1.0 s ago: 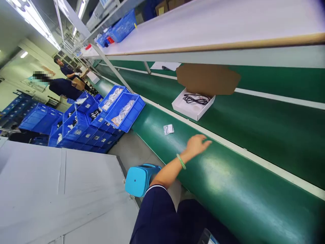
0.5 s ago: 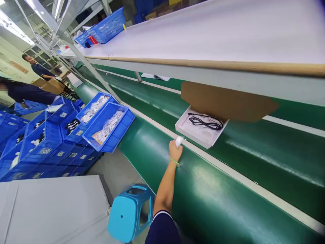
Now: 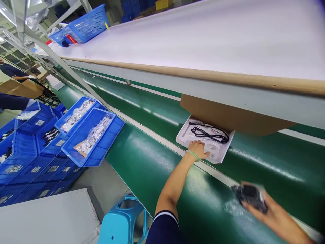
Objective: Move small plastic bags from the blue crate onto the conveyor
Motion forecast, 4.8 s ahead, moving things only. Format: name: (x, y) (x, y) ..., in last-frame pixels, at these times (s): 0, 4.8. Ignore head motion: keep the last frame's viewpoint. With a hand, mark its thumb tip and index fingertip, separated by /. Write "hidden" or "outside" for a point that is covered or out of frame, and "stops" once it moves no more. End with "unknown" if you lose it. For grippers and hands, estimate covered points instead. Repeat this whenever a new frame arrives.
left hand: (207, 150)/(202, 144) (118, 176)/(117, 155)
right hand: (241, 192)/(240, 175) (109, 159)/(119, 153)

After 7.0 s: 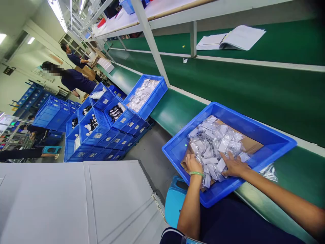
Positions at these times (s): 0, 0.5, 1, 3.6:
blue crate with cardboard liner: (226, 152) (225, 152) (228, 150) (218, 151)
left hand: (194, 160)/(195, 155) (203, 152)/(188, 146) (192, 148)/(180, 142) (190, 158)/(185, 152)
right hand: (222, 170)/(220, 153) (221, 167)/(222, 151) (221, 164)/(225, 151) (234, 169)/(241, 158)

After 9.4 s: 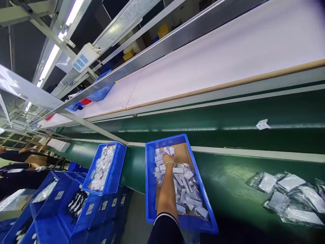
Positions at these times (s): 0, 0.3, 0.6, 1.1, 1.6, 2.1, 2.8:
large bunch of small plastic bags: (290, 198) (290, 198) (290, 198) (290, 198) (282, 196) (274, 194) (270, 194)
handful of small plastic bags: hidden hidden (171, 149) (221, 179) (257, 224) outside outside

